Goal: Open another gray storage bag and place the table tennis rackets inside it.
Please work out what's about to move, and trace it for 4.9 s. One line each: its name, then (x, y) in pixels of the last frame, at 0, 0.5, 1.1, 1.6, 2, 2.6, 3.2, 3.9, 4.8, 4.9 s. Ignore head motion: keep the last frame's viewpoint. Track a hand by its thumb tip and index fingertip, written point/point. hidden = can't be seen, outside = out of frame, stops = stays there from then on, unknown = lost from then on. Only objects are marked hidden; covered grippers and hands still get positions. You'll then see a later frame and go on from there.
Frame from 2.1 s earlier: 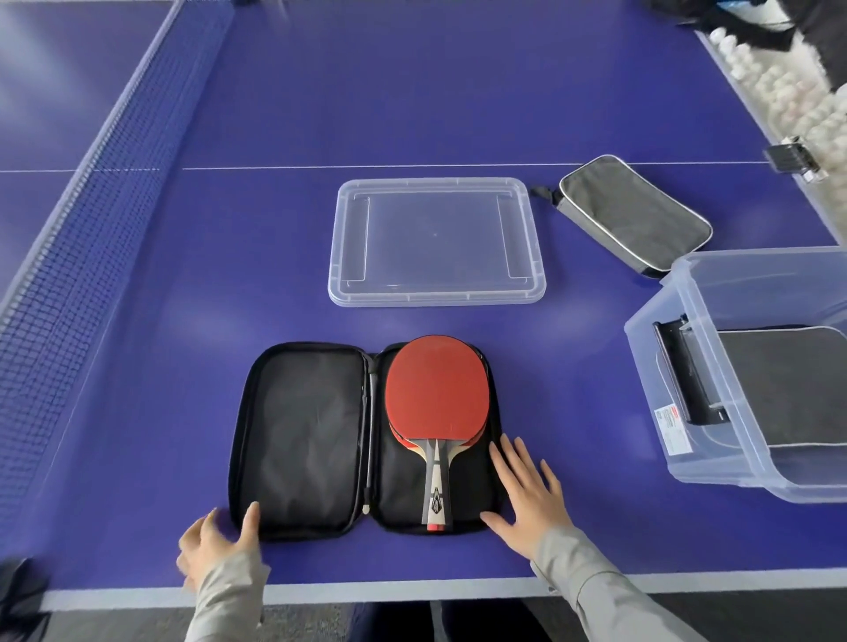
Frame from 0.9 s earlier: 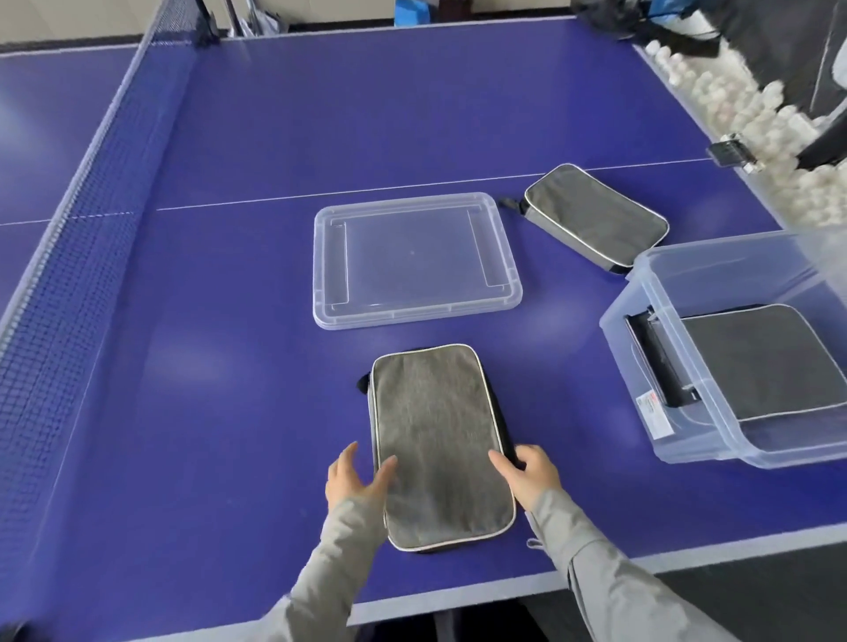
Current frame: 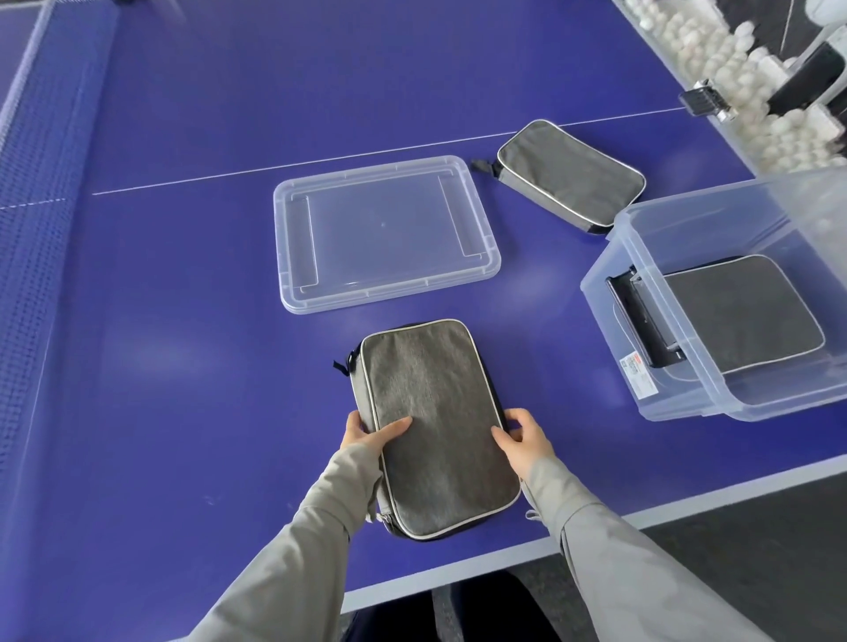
gray zippered racket bag: (437, 428) (435, 419) (378, 350) (348, 357) (371, 379) (394, 401) (346, 426) (327, 372) (567, 414) (653, 446)
left hand: (414, 420)/(386, 414) (411, 410)/(380, 402) (354, 361)/(334, 390) (329, 365)/(303, 391) (340, 388)/(311, 388) (354, 419)/(329, 361) (332, 434)/(322, 355) (301, 380)/(271, 356) (407, 373)/(404, 346) (518, 426)/(478, 369)
right hand: (492, 426)/(498, 418) (504, 417)/(503, 412) (430, 440)/(447, 431) (461, 430)/(471, 454) (508, 365)/(520, 375) (484, 313)/(486, 310) (438, 309)/(436, 308) (431, 363)/(465, 329) (733, 464)/(738, 404) (831, 493)/(828, 431)

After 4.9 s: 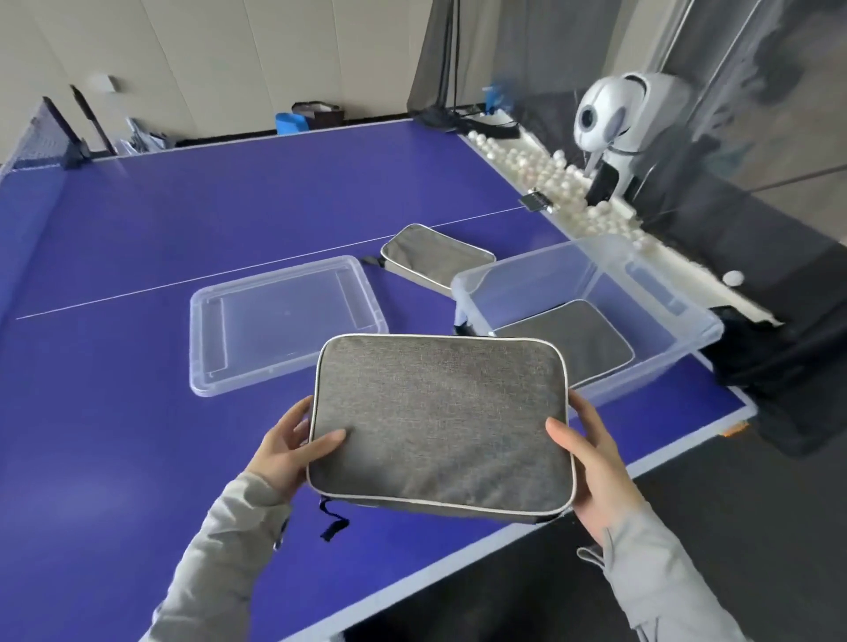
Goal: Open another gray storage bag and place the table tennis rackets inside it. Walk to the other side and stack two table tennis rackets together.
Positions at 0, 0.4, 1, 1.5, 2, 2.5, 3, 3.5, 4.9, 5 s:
gray zippered racket bag: (442, 424) (600, 418) (598, 297) (581, 308) (566, 334) (566, 335) (575, 328) (597, 320) hidden hidden
left hand: (343, 425)/(332, 398) (487, 445)/(464, 401) (529, 328)/(499, 299) (557, 335)/(504, 312) (544, 364)/(490, 346) (541, 369)/(488, 352) (551, 352)/(499, 352) (554, 326)/(506, 300) outside outside
right hand: (547, 429)/(548, 391) (720, 407)/(702, 371) (669, 274)/(669, 258) (623, 299)/(622, 273) (610, 333)/(603, 300) (610, 331)/(605, 300) (614, 316)/(614, 289) (585, 310)/(573, 282) outside outside

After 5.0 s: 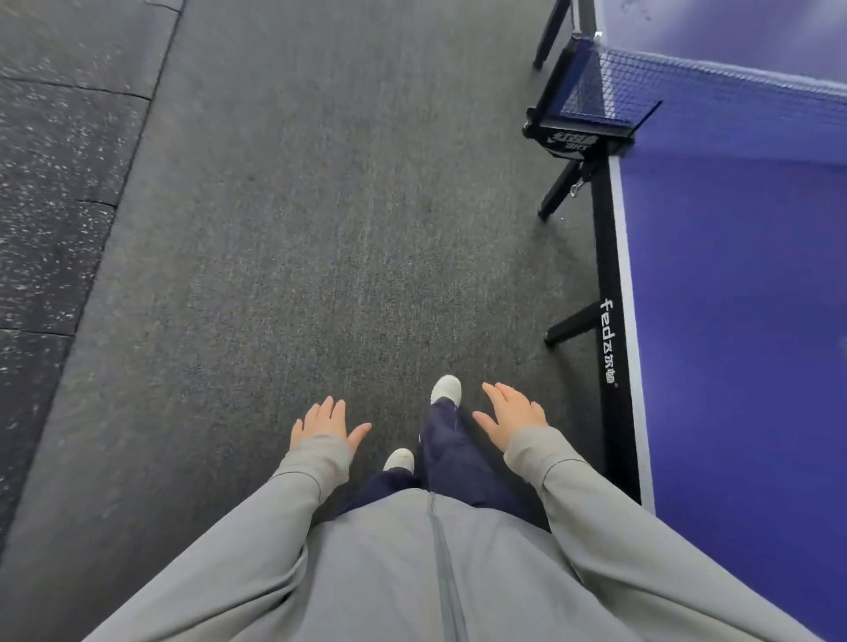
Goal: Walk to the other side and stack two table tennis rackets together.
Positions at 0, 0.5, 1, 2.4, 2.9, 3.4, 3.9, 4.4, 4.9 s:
left hand: (366, 421)/(337, 397) (368, 287)/(338, 276) (341, 185)/(317, 184) outside outside outside outside outside outside
right hand: (476, 411)/(486, 383) (493, 303)/(500, 292) (443, 205)/(453, 203) outside outside outside outside outside outside

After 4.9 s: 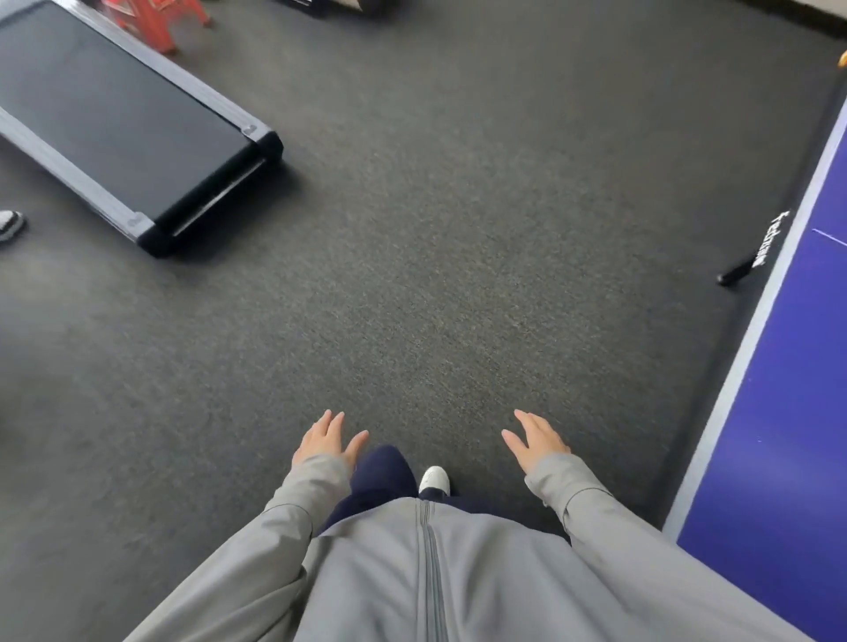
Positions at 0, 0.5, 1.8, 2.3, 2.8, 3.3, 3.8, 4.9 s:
left hand: (362, 430)/(337, 410) (397, 278)/(384, 266) (646, 124)/(640, 119) (769, 101)/(771, 99) outside outside outside outside
right hand: (507, 432)/(517, 412) (537, 342)/(553, 341) (701, 187)/(715, 198) (810, 158)/(828, 176) outside outside outside outside

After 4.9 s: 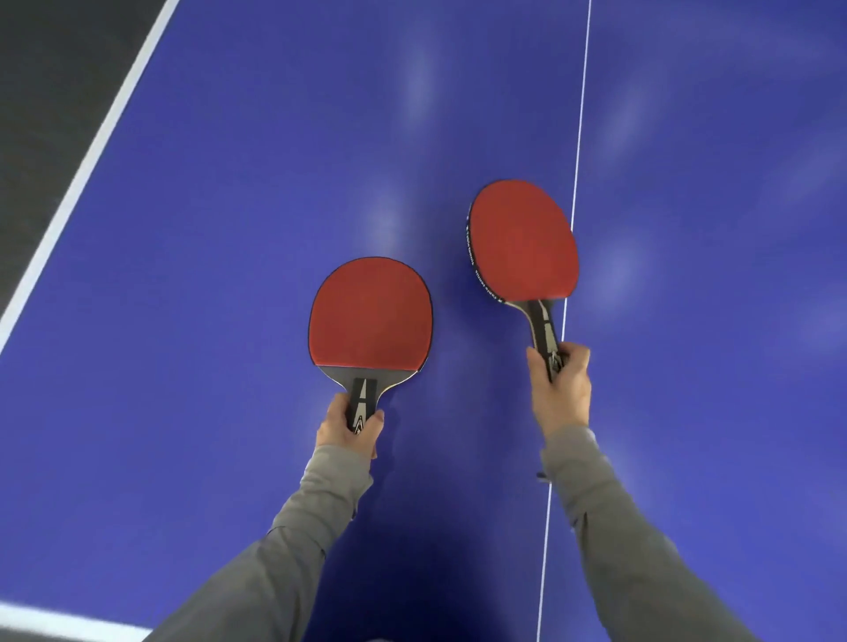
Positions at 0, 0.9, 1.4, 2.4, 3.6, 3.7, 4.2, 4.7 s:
red table tennis racket: (369, 328) (394, 413) (383, 420) (387, 433) (423, 470) (441, 497) outside outside
red table tennis racket: (527, 258) (456, 410) (443, 409) (431, 401) (443, 436) (463, 465) outside outside
left hand: (375, 412)/(365, 418) (416, 531)/(416, 490) (421, 534)/(428, 498) (414, 534)/(419, 488) (425, 558)/(413, 556) (437, 594)/(420, 584) outside outside
right hand: (532, 351)/(551, 353) (446, 512)/(464, 516) (416, 525)/(436, 507) (407, 522)/(431, 501) (500, 641)/(533, 589) outside/(544, 634) outside outside

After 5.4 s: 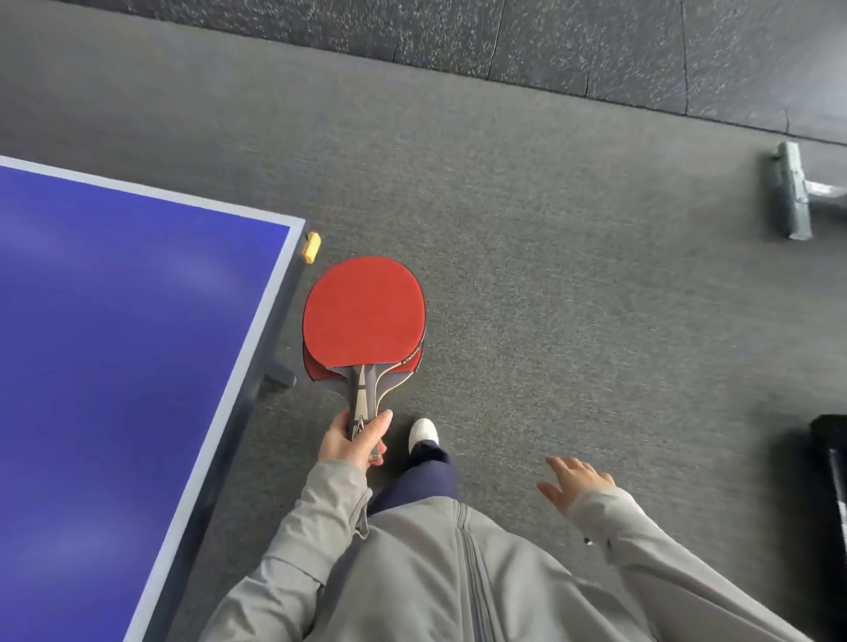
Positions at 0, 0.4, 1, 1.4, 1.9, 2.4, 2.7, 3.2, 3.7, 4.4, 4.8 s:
red table tennis racket: (359, 349) (356, 209) (318, 90) (254, 33) outside outside outside outside outside outside outside
red table tennis racket: (364, 326) (358, 186) (309, 75) (244, 21) outside outside outside outside outside outside outside
left hand: (392, 413)/(380, 415) (387, 265)/(382, 263) (366, 124)/(367, 124) (305, 56)/(308, 60) outside/(219, 21) outside outside outside outside outside outside
right hand: (536, 479)/(545, 452) (512, 318)/(517, 301) (484, 143)/(478, 139) (426, 84)/(419, 81) (322, 33)/(317, 35) outside outside/(150, 1) outside outside outside outside

